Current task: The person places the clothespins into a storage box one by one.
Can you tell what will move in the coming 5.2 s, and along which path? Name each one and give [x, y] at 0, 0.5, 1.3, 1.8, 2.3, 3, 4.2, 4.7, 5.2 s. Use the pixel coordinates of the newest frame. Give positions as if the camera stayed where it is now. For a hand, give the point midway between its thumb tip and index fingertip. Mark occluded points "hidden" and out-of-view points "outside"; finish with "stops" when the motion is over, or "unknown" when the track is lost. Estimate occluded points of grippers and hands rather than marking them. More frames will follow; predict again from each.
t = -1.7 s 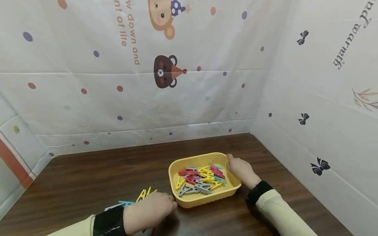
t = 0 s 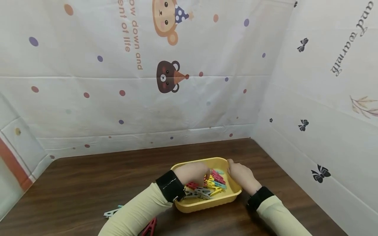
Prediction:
red clothespin: [206, 178] [204, 178] hidden hidden [186, 177] stops
left hand: [205, 187] [198, 186] [200, 186] [199, 178] [161, 185] unknown

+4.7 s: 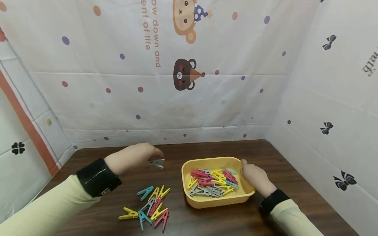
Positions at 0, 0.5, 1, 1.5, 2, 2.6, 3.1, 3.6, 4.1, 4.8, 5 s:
gray clothespin: hidden hidden [225, 166] [229, 171] [228, 174] [223, 177] stops
yellow clothespin: [129, 214] [129, 214] [129, 214] [129, 214] [129, 214] [129, 214] [129, 214] [129, 214] [133, 216] [135, 201] [153, 175]

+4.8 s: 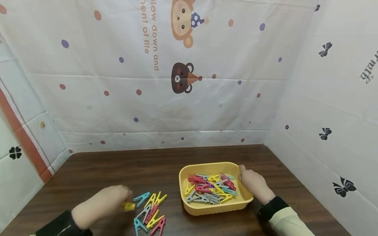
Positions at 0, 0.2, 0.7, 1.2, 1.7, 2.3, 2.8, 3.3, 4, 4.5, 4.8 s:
yellow clothespin: [129, 206] [149, 179] [219, 159] [231, 174] [224, 179] [218, 179] stops
light blue clothespin: [142, 199] [142, 199] [142, 199] [142, 199] [142, 199] [142, 199] [142, 199] [142, 199] [146, 194] [178, 153] [211, 152]
left hand: [130, 205] [148, 186] [218, 164] [231, 177] [223, 183] [213, 171] [154, 190] [143, 201] [147, 198] [179, 158] [213, 156]

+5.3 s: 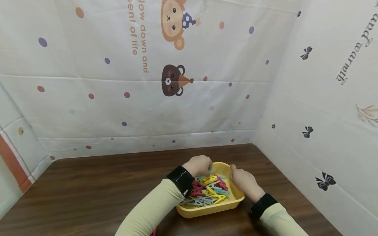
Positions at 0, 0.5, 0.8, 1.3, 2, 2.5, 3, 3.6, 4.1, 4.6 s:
light blue clothespin: [210, 172] [202, 177] [196, 181] stops
teal clothespin: [131, 233] [131, 233] [131, 233] [131, 233] [128, 234] [133, 221] [189, 174] [214, 172] [213, 177] [211, 178]
left hand: [208, 176] [202, 180] [208, 175] [181, 194] outside [135, 227] [191, 177] [214, 172] [213, 178] [207, 180]

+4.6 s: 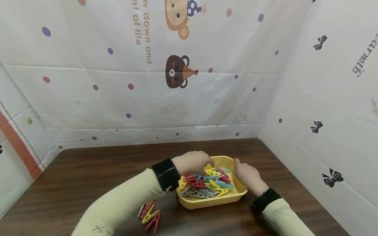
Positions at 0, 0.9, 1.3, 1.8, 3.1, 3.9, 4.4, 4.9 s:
gray clothespin: [141, 210] [140, 205] [140, 205] [142, 188] [209, 169] stops
red clothespin: [146, 209] [146, 209] [146, 209] [146, 209] [146, 209] [148, 204] [145, 196] [177, 154]
left hand: [211, 174] [144, 212] [141, 209] [146, 191] [206, 165] [152, 204] [148, 198] [181, 156]

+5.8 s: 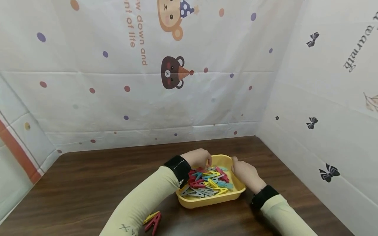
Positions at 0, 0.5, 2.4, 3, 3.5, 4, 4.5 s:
yellow clothespin: hidden hidden [141, 185] [193, 149] [219, 157] [222, 178] [215, 181]
left hand: [209, 169] [210, 167] [141, 189] [198, 154] [221, 159] [222, 180] [201, 162]

